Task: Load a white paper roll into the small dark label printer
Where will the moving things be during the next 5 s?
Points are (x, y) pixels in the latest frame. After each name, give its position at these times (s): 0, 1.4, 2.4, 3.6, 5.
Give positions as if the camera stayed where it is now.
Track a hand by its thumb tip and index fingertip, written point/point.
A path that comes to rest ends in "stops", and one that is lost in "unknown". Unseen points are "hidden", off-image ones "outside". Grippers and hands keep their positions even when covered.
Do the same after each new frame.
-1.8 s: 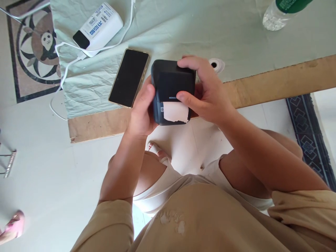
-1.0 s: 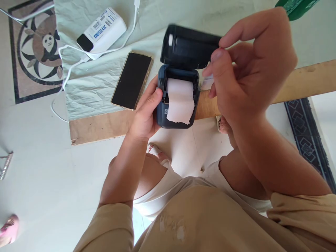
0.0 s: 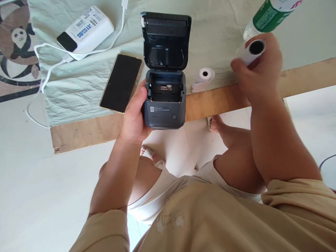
thin white paper roll with wide black core: (250, 54) (243, 58) stops
white paper roll with narrow core: (204, 78) (213, 68) (206, 79) (224, 53) (168, 113)
left hand: (142, 81)/(161, 82) (146, 83)/(160, 79) (148, 82)/(162, 79) (152, 85)/(162, 76) (166, 107)/(158, 82)
right hand: (234, 66)/(235, 52) (208, 73)/(217, 45) (198, 90)/(207, 70) (217, 73)/(226, 30) (179, 99)/(176, 89)

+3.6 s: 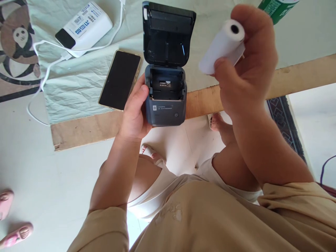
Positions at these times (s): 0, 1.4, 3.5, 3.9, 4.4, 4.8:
thin white paper roll with wide black core: (243, 52) (243, 52) (243, 52) (243, 52) (236, 56) (251, 48)
white paper roll with narrow core: (223, 47) (165, 110) hidden (209, 65) (203, 67) (203, 67)
left hand: (149, 81)/(160, 72) (164, 104)/(155, 78) (143, 81)/(161, 81) (142, 79)/(159, 80) (138, 78)/(158, 78) (141, 79)/(160, 77)
right hand: (215, 67)/(225, 22) (177, 96)/(173, 85) unknown

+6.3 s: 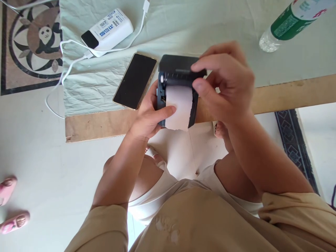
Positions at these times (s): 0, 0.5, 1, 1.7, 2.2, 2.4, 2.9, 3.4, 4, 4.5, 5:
small dark label printer: (178, 91) (177, 96) (179, 96) (179, 97) (180, 101) (179, 97) (176, 96) (176, 97) (178, 98) (176, 95) (179, 95)
thin white paper roll with wide black core: (178, 99) (178, 118) (181, 117) (180, 99) (187, 102) (250, 59) (254, 63) (254, 66) stops
white paper roll with narrow core: (221, 74) (221, 74) (221, 74) (221, 74) (221, 74) (221, 74) (221, 74) (216, 75) (187, 85) (175, 99) (179, 104)
left hand: (178, 104)/(173, 86) (167, 91)/(173, 90) (158, 83)/(175, 84) (165, 87)/(176, 90) (172, 91)/(181, 89) (161, 84)/(174, 87) (155, 81)/(171, 90) (155, 81)/(172, 88) (166, 85)/(175, 89) (163, 89)/(172, 88) (177, 107)/(174, 90)
right hand: (197, 79)/(190, 69) (181, 97)/(189, 65) (183, 100)/(189, 67) (215, 64)/(224, 67) (189, 110)/(183, 88) (237, 72)/(239, 48) (243, 74)/(261, 51) (203, 83)/(208, 63) (188, 92)/(184, 81) (176, 105)/(174, 111) (198, 80)/(192, 56)

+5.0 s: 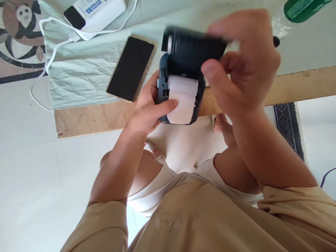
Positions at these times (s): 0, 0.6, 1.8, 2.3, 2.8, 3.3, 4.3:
small dark label printer: (181, 84) (182, 87) (181, 82) (189, 90) (180, 87) (181, 87) (184, 87)
white paper roll with narrow core: (183, 92) (182, 115) (184, 106) (192, 94) (284, 39) (226, 67) (224, 66)
left hand: (178, 97)/(175, 78) (175, 85)/(176, 77) (158, 68)/(176, 72) (181, 86)/(186, 74) (167, 79)/(175, 75) (167, 75)/(176, 73) (172, 79)/(179, 73)
right hand: (205, 65)/(198, 35) (187, 98)/(186, 62) (193, 89)/(197, 54) (194, 94)/(191, 82) (277, 35)/(232, 48) (212, 81)/(217, 62) (278, 39)/(273, 34)

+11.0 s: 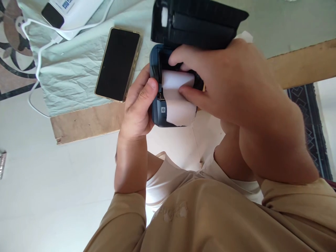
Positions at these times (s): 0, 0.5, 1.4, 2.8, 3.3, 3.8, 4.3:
thin white paper roll with wide black core: (178, 89) outside (283, 25) stops
white paper roll with narrow core: (245, 38) (245, 38) (232, 48) (247, 27) (179, 55) (176, 63) (176, 75)
left hand: (147, 75)/(171, 61) (143, 66)/(167, 56) (146, 68)/(169, 58) (138, 71)/(164, 59) (144, 73)/(165, 64) (144, 69)/(168, 68) (156, 86)/(162, 71)
right hand: (184, 88)/(177, 71) outside (236, 55)/(219, 41) (234, 60)/(238, 47) (174, 74)/(179, 62) (182, 78)/(183, 70) (178, 81)/(179, 78)

